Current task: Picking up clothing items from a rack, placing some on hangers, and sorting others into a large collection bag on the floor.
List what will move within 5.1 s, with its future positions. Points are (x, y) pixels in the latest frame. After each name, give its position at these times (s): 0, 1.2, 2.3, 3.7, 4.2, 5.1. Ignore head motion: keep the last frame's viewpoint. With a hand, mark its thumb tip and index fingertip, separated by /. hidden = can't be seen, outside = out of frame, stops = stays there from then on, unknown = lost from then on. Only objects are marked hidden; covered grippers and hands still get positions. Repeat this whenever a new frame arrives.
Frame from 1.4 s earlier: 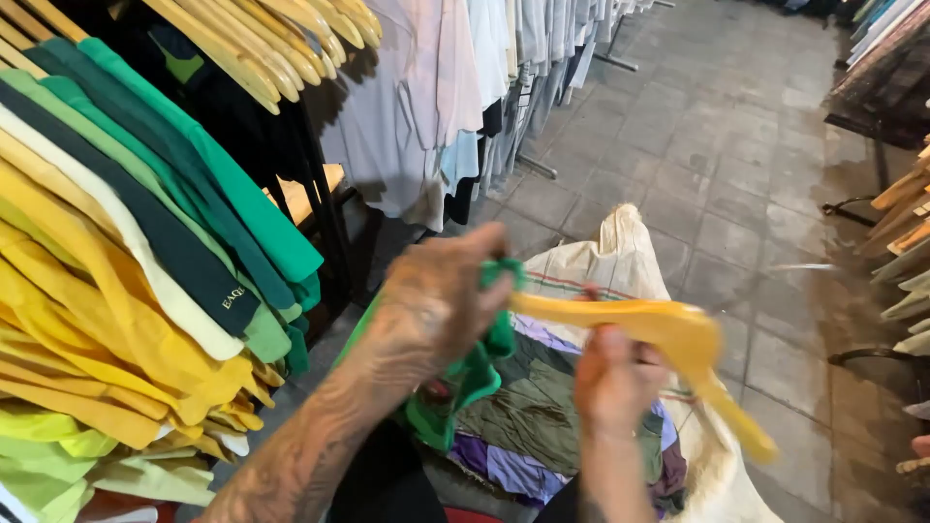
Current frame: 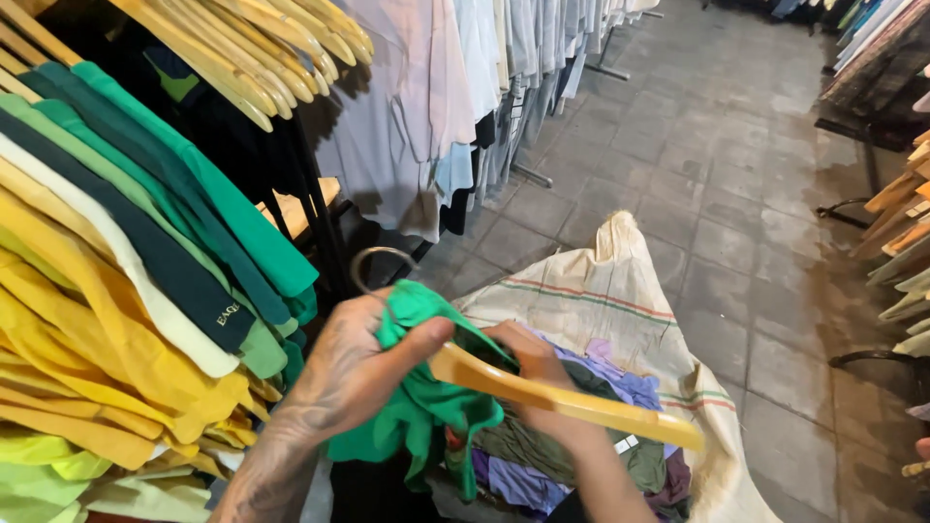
bright green T-shirt: (410, 389) (498, 418) (505, 374) (203, 181) (247, 186) (265, 200)
wooden hanger: (468, 370) (478, 346) (533, 216) outside outside outside
left hand: (446, 322)/(434, 346) (513, 370)/(481, 343) (509, 281)/(493, 278) (267, 248)/(264, 254) (245, 258)/(254, 231) (233, 230)/(240, 227)
right hand: (477, 368)/(473, 351) (504, 293)/(486, 325) (527, 324)/(535, 342) (127, 41)/(183, 56) (223, 44)/(231, 16) (180, 74)/(197, 58)

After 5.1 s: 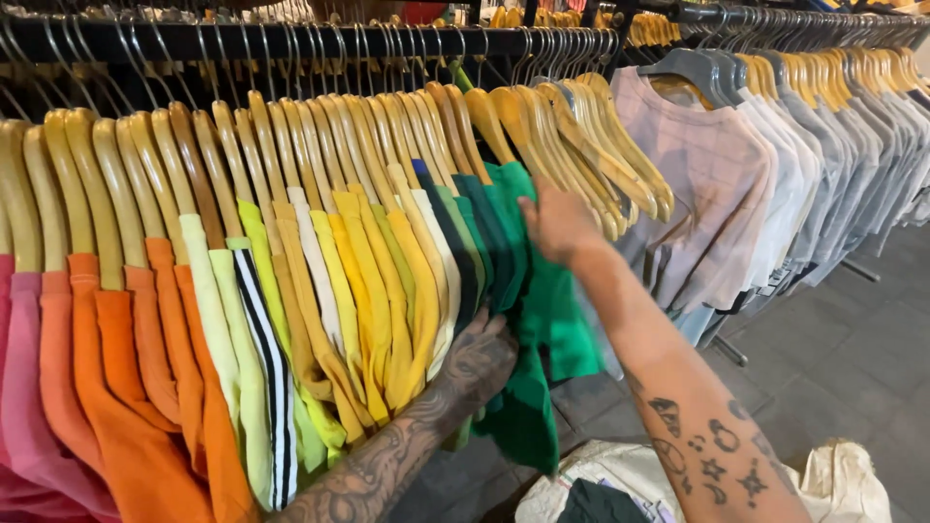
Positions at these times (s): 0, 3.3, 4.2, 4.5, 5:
bright green T-shirt: (541, 312) (512, 275) (512, 275) (512, 275) hidden
wooden hanger: (485, 119) (466, 129) (466, 129) hidden hidden
left hand: (482, 313)/(494, 316) (455, 248)/(432, 204) (458, 248)/(434, 204) (473, 294)/(440, 250) outside

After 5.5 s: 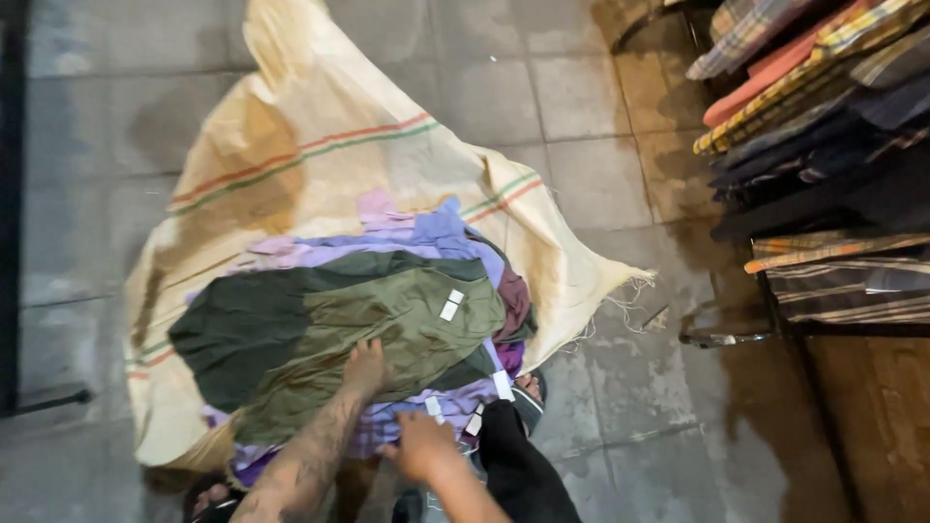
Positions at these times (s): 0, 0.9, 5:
olive green T-shirt: (381, 341) (365, 358) hidden
left hand: (391, 365)/(379, 343) (392, 337)/(390, 327) unknown
right hand: (378, 446)/(401, 419) (399, 418)/(425, 387) unknown

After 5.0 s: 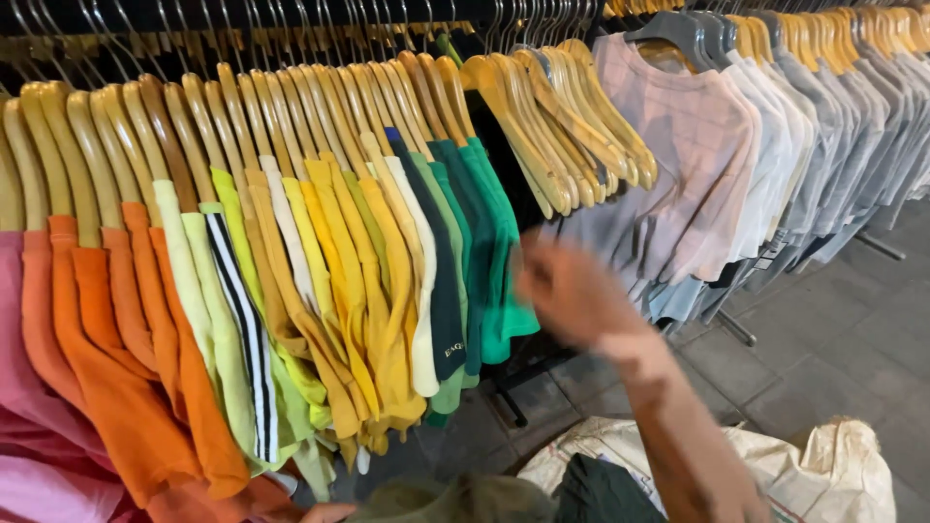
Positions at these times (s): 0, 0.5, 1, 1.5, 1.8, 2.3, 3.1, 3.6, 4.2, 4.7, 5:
olive green T-shirt: hidden hidden hidden (434, 479) (457, 503) (444, 513) (473, 473) (582, 412) (539, 439) (489, 443) (493, 429)
wooden hanger with round black logo: (497, 102) (492, 80) (564, 264) (718, 461) (714, 517) outside (633, 398) (776, 432) (797, 423) (703, 402) (676, 402)
right hand: (521, 275)/(518, 272) (506, 133)/(522, 105) (615, 307)/(613, 324) (658, 506)/(659, 466) (620, 490)/(634, 467) (598, 487)/(622, 460) (554, 401)/(557, 400) (668, 398)/(676, 403) (745, 416)/(729, 388) (674, 395)/(659, 373) (648, 391)/(630, 367)

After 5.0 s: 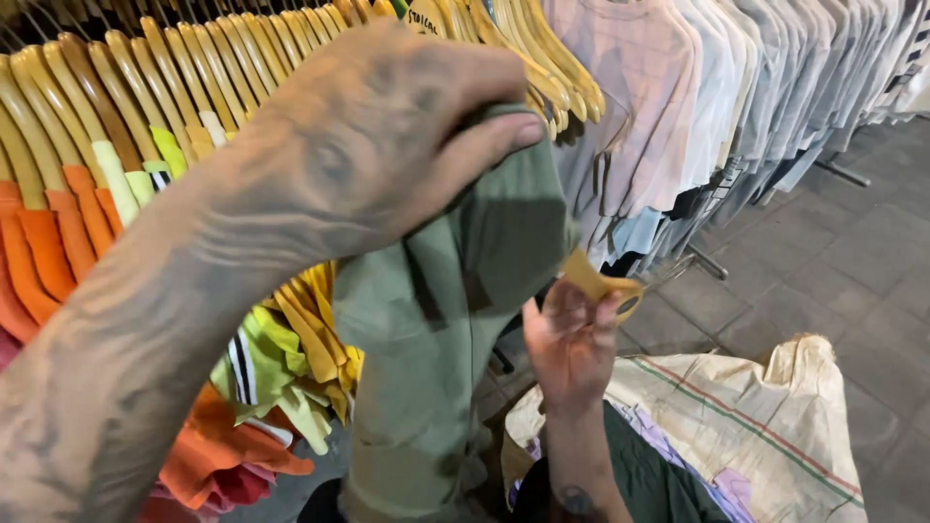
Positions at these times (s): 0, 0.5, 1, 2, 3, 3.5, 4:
olive green T-shirt: (436, 320) (467, 335) (445, 406) (409, 433) (442, 386) (474, 387) (506, 383)
wooden hanger with round black logo: (613, 295) (617, 286) (572, 315) (395, 361) (487, 299) (556, 256) (584, 223)
left hand: (539, 135)/(494, 156) (504, 206)/(474, 223) (463, 300)/(446, 307) (364, 342)/(365, 340) (422, 338)/(407, 327) (390, 327)/(348, 303) (378, 310)/(415, 308)
right hand: (601, 301)/(585, 282) (602, 285)/(594, 267) (508, 333)/(518, 279) (498, 369)/(485, 357) (455, 304)/(459, 283) (559, 190)/(544, 231) (590, 149)/(579, 194)

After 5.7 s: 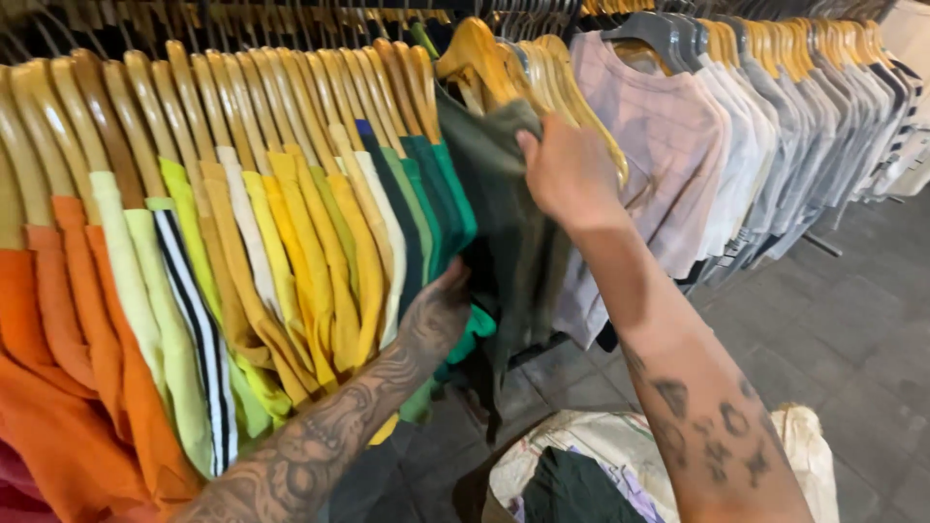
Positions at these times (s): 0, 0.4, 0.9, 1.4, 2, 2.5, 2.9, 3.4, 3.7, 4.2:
olive green T-shirt: (511, 240) (483, 214) (491, 254) stops
wooden hanger with round black logo: (474, 55) (449, 85) (453, 108) hidden hidden hidden hidden hidden hidden hidden
dark green T-shirt: (574, 491) (574, 491) (574, 491) (574, 491) (574, 491) outside outside outside outside outside
left hand: (447, 276)/(461, 273) (457, 270)/(461, 261) (458, 333)/(458, 318) (489, 502)/(482, 477) outside outside outside outside outside (470, 456)/(470, 448)
right hand: (522, 142)/(541, 144) (466, 152)/(500, 140) (508, 376)/(518, 344) outside outside outside outside outside outside outside

